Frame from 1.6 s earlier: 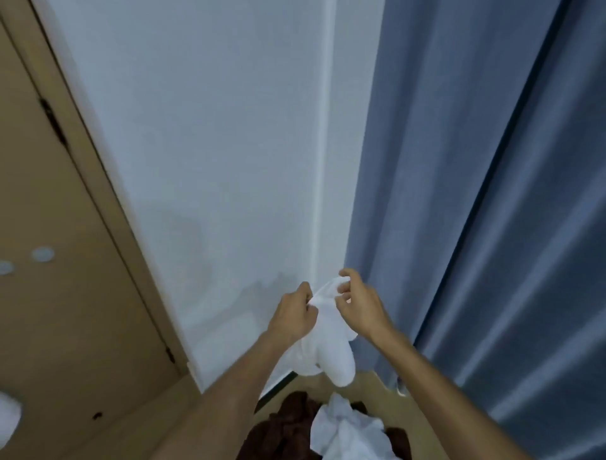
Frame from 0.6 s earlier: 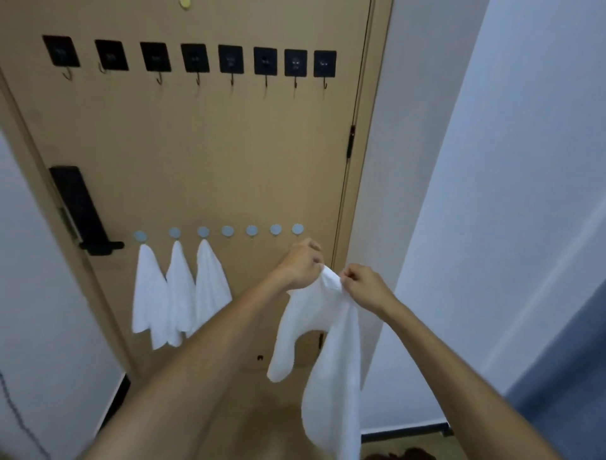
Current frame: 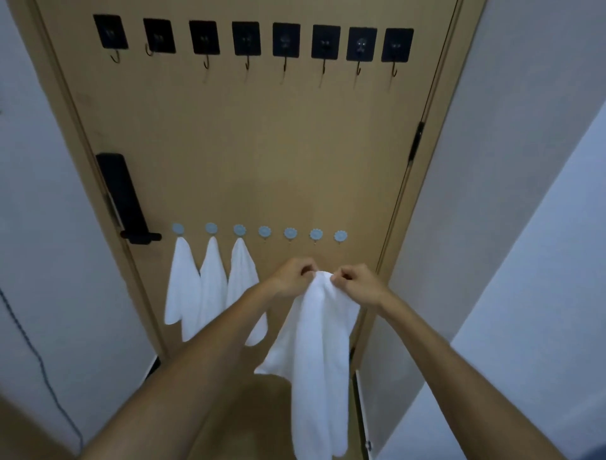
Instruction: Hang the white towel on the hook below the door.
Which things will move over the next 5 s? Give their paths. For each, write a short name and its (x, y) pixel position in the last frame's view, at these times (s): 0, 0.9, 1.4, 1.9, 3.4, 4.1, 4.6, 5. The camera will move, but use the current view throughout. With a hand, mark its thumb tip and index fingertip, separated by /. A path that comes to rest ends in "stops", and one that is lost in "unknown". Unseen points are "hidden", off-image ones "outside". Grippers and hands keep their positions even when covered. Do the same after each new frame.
white towel: (317, 356) (308, 287) (274, 281) (261, 289) (264, 290) (270, 297) stops
left hand: (311, 269)/(316, 277) (300, 241)/(304, 248) (254, 240)/(260, 236) (258, 245)/(264, 241) (269, 246)/(269, 239) (405, 369)/(411, 343) outside outside
right hand: (334, 276)/(340, 288) (324, 245)/(327, 247) (281, 240)/(275, 238) (271, 246)/(270, 243) (274, 251)/(271, 255) (404, 377)/(424, 381) outside outside

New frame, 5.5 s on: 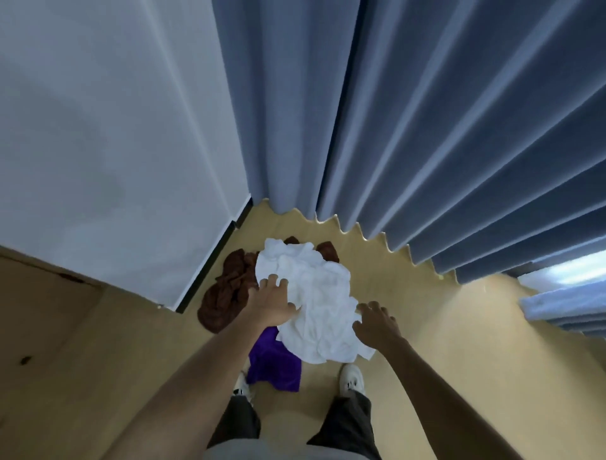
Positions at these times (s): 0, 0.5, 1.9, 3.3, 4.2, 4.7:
white towel: (320, 308) (320, 308) (331, 318) (125, 382) outside outside
left hand: (292, 302)/(285, 280) (323, 325)/(312, 305) (320, 302)/(316, 281) outside outside outside
right hand: (358, 322)/(359, 306) (368, 314)/(364, 302) (325, 284)/(323, 289) outside unknown

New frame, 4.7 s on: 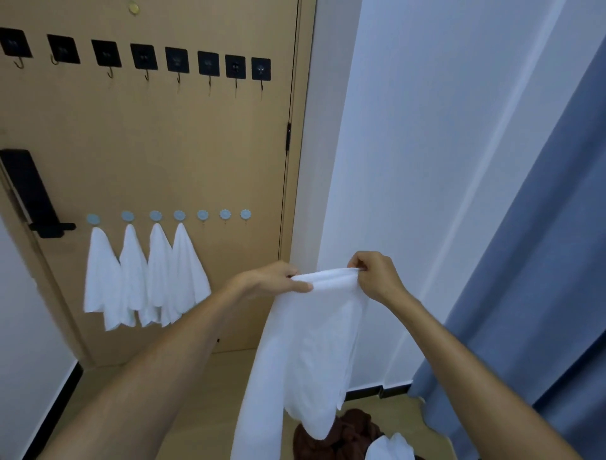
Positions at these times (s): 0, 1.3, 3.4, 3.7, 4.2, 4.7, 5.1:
white towel: (303, 351) (231, 358) (215, 299) (211, 298) (211, 299) (209, 283) (209, 283)
left hand: (311, 285)/(291, 288) (203, 264)/(211, 269) (205, 227)/(205, 226) (200, 228)/(201, 224) (201, 226)/(201, 228) (250, 238)/(254, 236) (304, 310)/(312, 310)
right hand: (370, 275)/(350, 275) (227, 269)/(228, 278) (208, 225)/(208, 231) (205, 223)/(201, 228) (207, 226)/(208, 227) (255, 240)/(262, 238) (313, 322)/(321, 323)

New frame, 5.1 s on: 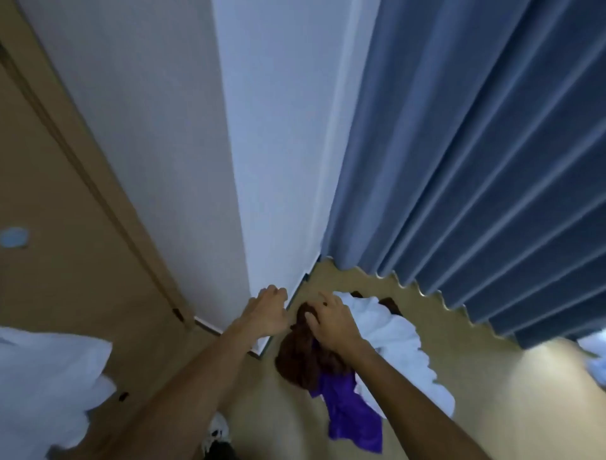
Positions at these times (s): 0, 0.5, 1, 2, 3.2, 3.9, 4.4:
white towel: (383, 327) (383, 327) (383, 327) (376, 322) (406, 291) (353, 332) outside
left hand: (283, 306)/(285, 295) (420, 345)/(416, 339) (387, 313)/(384, 305) (352, 356)/(349, 348) (407, 251)/(407, 252) (296, 256)/(303, 258) (84, 378)/(96, 378)
right hand: (309, 310)/(308, 300) (471, 386)/(472, 376) (438, 344)/(437, 338) (359, 350)/(354, 347) (422, 252)/(426, 246) (302, 252)/(321, 257) (115, 356)/(120, 370)

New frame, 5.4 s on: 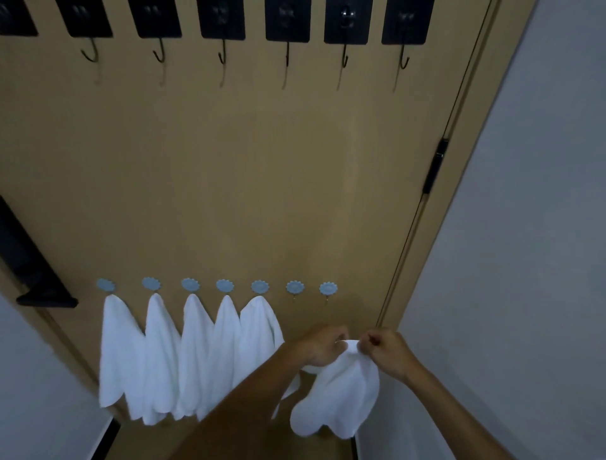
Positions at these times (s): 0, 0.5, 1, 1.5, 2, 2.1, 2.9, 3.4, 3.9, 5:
white towel: (341, 389) (303, 364) (297, 369) (290, 381) (291, 381) (290, 380) (290, 349) stops
left hand: (345, 341)/(343, 346) (274, 294)/(277, 297) (281, 303)/(289, 295) (287, 309)/(289, 304) stops
right hand: (363, 342)/(363, 354) (295, 301)/(291, 306) (304, 301)/(299, 301) (287, 313)/(284, 305) (293, 315)/(292, 308) (293, 316)/(298, 307) (347, 375)/(359, 353) outside unknown

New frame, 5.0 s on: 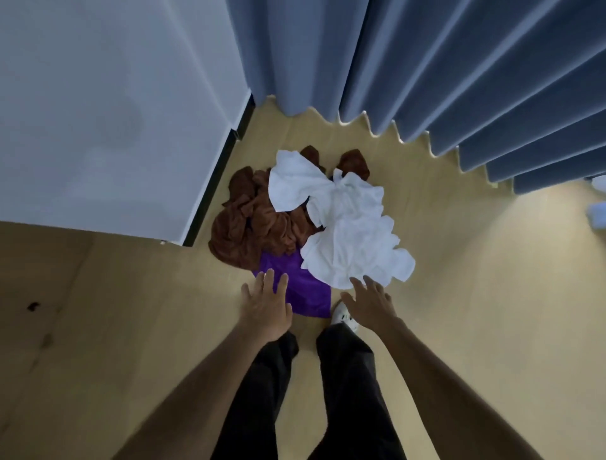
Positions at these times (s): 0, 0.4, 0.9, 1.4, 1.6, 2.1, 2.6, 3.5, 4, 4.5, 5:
white towel: (352, 251) (352, 251) (341, 237) (332, 214) (331, 213) hidden hidden hidden hidden hidden hidden
left hand: (289, 300)/(283, 269) (313, 259)/(310, 240) (305, 275)/(301, 265) (329, 197)/(315, 185) (293, 137)/(284, 121) unknown
right hand: (343, 291)/(352, 275) (331, 253)/(334, 242) (333, 245)/(331, 248) (330, 157)/(317, 170) (328, 58)/(310, 76) unknown

